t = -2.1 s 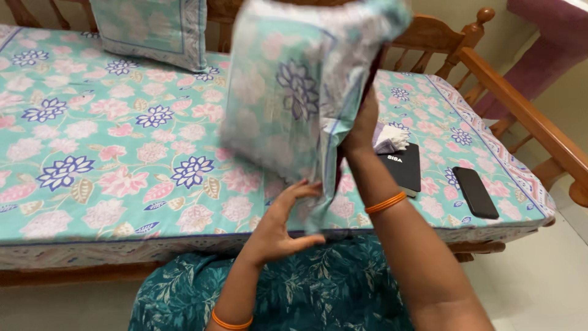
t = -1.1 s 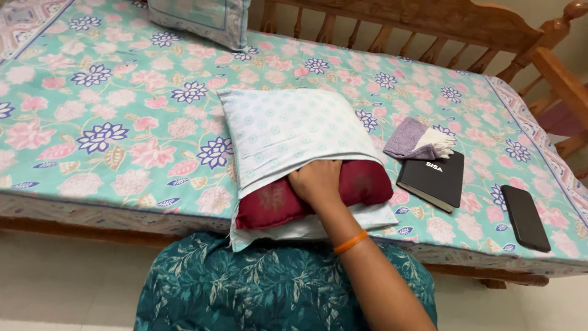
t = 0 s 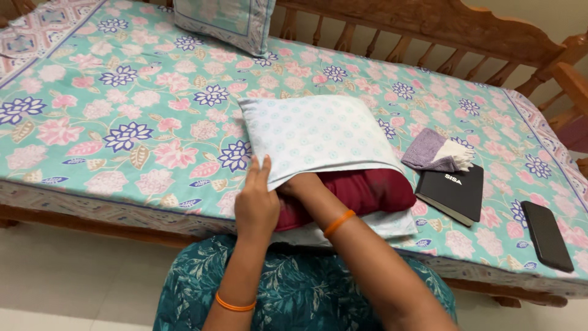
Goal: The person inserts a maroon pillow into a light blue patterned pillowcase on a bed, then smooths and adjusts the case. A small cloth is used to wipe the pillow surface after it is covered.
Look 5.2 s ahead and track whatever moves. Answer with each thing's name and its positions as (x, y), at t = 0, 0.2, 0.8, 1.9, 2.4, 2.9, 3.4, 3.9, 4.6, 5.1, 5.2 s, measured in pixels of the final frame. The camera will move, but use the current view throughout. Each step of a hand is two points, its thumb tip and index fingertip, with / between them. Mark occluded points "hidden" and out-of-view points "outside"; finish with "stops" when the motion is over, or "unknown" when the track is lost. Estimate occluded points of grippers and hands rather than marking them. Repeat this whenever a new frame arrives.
light blue patterned pillowcase: (317, 143) (323, 141) (324, 143) (329, 144) (327, 152) (334, 148) (331, 138) (364, 129) (315, 161) stops
maroon pillow: (345, 193) (348, 192) (349, 194) (338, 199) (333, 200) (345, 200) (363, 182) (334, 170) (298, 200) (278, 216) (275, 207)
left hand: (266, 185)/(266, 158) (264, 188)/(266, 158) (268, 194)/(265, 195) (269, 195)/(276, 162) (266, 199)/(271, 168) (300, 185)/(311, 169) (368, 152)/(386, 141) (303, 161)/(310, 151) (233, 188)/(241, 159) (241, 196)/(241, 165) (233, 183)/(240, 163)
right hand: (262, 168)/(258, 151) (254, 157)/(254, 142) (272, 146)/(277, 133) (330, 170)/(336, 151) (360, 171)/(372, 170) (356, 185)/(348, 216) (356, 173)/(329, 184) (341, 192)/(366, 157) (282, 213)/(298, 181) (270, 193)/(281, 161) (269, 186)/(281, 156)

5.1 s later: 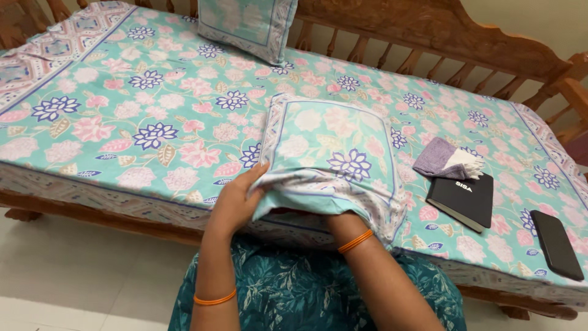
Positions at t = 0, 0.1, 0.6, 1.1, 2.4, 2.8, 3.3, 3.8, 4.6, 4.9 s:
light blue patterned pillowcase: (331, 161) (330, 159) (334, 159) (334, 155) (332, 168) (331, 164) (416, 65) (355, 148) (360, 146) (361, 148)
maroon pillow: (294, 211) (292, 203) (285, 204) (297, 202) hidden hidden (467, 154) (380, 193) (367, 204) (372, 213)
left hand: (262, 190)/(263, 160) (255, 177)/(263, 158) (257, 171)/(261, 174) (267, 169)/(269, 170) (291, 207)/(265, 177) (289, 208)/(274, 175) (301, 190)/(297, 175) (299, 186)/(282, 169) (371, 177)/(388, 165) (367, 195)/(386, 180)
right hand: (287, 189)/(298, 160) (286, 183)/(298, 155) (266, 157)/(279, 131) (278, 155)/(290, 129) (410, 228)/(398, 214) (383, 173)/(377, 180) (392, 125)/(399, 81) (317, 193)/(316, 169) (394, 185)/(385, 176) (400, 170)/(400, 146)

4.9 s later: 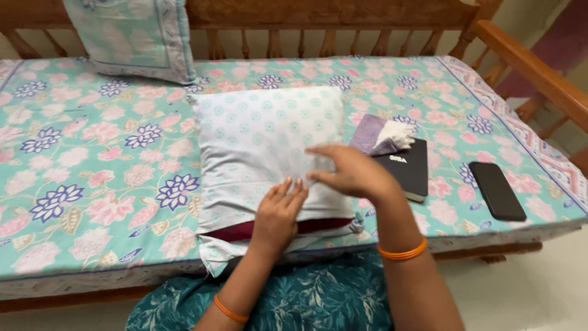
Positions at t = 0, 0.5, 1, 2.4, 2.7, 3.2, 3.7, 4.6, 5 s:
light blue patterned pillowcase: (271, 161) (263, 173) (271, 168) (266, 177) (266, 177) (266, 178) (271, 169) (273, 166) (264, 170)
maroon pillow: (299, 226) (247, 231) (281, 225) (258, 247) (255, 231) (280, 233) (274, 266) (280, 262) (265, 262)
left hand: (291, 208)/(305, 187) (294, 211)/(306, 194) (236, 199)/(248, 176) (316, 232)/(324, 216) (330, 224)/(332, 202) (304, 164)/(285, 133) (282, 112)/(271, 84) (356, 88)/(311, 64) (369, 77)/(340, 86)
right hand: (311, 175)/(309, 148) (297, 124)/(309, 109) (304, 147)/(317, 123) (326, 157)/(326, 149) (332, 149)/(321, 159) (321, 145)/(313, 155) (307, 156)/(325, 124) (305, 171)/(323, 128) (332, 138)/(329, 128)

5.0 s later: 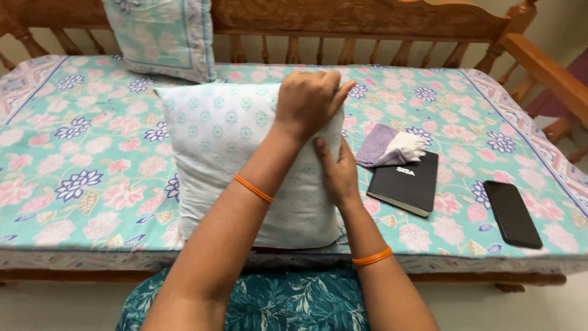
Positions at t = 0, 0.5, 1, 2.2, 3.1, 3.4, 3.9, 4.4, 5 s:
light blue patterned pillowcase: (253, 165) (253, 165) (260, 172) (256, 162) (250, 151) (241, 147) (254, 151) (257, 149) (258, 163)
maroon pillow: (237, 249) (229, 250) (250, 235) (255, 204) (237, 186) (237, 186) (253, 174) (257, 166) (286, 176)
left hand: (355, 82)/(329, 90) (176, 81)/(157, 86) (191, 91)/(174, 84) (194, 186)/(181, 177) (243, 214)/(238, 207) (226, 208)/(212, 206) (215, 191)/(204, 195) (199, 188)/(195, 194) (224, 195)/(214, 198)
right hand: (319, 140)/(320, 131) (309, 143)/(312, 132) (322, 146)/(324, 146) (312, 159)/(330, 138) (247, 220)/(247, 206) (252, 204)/(279, 201) (321, 159)/(343, 177) (349, 151)/(350, 165) (317, 179)/(322, 184)

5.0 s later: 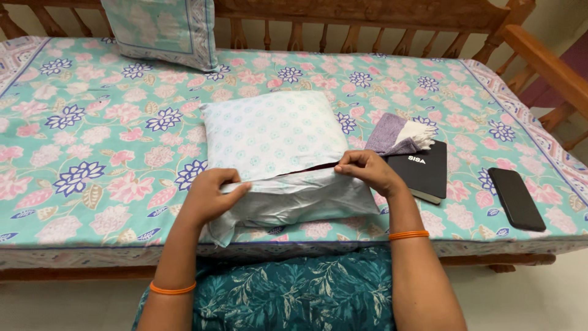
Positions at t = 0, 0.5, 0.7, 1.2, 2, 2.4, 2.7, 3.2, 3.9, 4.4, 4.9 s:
light blue patterned pillowcase: (280, 154) (279, 156) (279, 157) (281, 160) (278, 161) (280, 153) (281, 158) (271, 163) (280, 159) (273, 160) (276, 154)
maroon pillow: (314, 167) hidden hidden hidden hidden hidden hidden hidden hidden (294, 181) (315, 173)
left hand: (245, 187)/(234, 190) (259, 170)/(250, 176) (254, 175)/(240, 183) (221, 195)/(213, 201) (200, 211)/(206, 189) (290, 113)/(264, 84) (297, 128)/(276, 107) (289, 137)/(277, 112) (287, 134)/(276, 109) (283, 134)/(271, 109) (331, 124)/(317, 94)
right hand: (338, 171)/(342, 175) (330, 162)/(330, 166) (337, 146)/(339, 169) (358, 142)/(355, 170) (352, 165)/(356, 165) (333, 68)/(337, 51) (296, 44)/(298, 33) (285, 114)/(293, 98) (348, 67)/(367, 39) (290, 128)/(303, 108) (354, 138)/(374, 119)

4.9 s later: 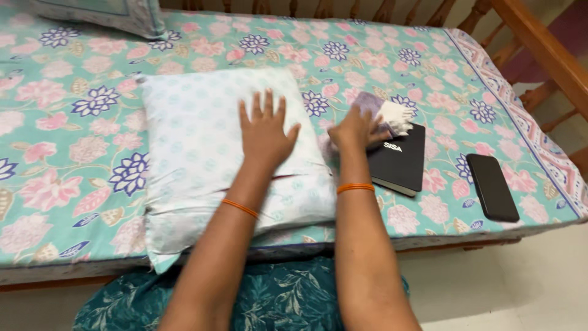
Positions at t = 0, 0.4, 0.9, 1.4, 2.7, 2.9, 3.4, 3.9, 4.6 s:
light blue patterned pillowcase: (234, 152) (240, 164) stops
maroon pillow: (280, 177) (272, 189) stops
purple and white cloth: (381, 115) (379, 122) (382, 124) (173, 110) (286, 103) (275, 91) (157, 141) (257, 101) (210, 140)
left hand: (301, 116)/(284, 78) (292, 130)/(272, 94) (247, 136)/(223, 106) (234, 143)/(217, 112) (231, 141)/(201, 112) (230, 140)/(201, 112) (233, 150)/(215, 121) (235, 142)/(202, 113) (197, 183)/(165, 152)
right hand: (330, 129)/(354, 106) (346, 134)/(356, 124) (365, 119)/(367, 118) (203, 153)/(189, 131) (298, 106)/(324, 74) (285, 119)/(295, 99) (203, 156)/(180, 143) (289, 121)/(272, 106) (244, 164)/(230, 151)

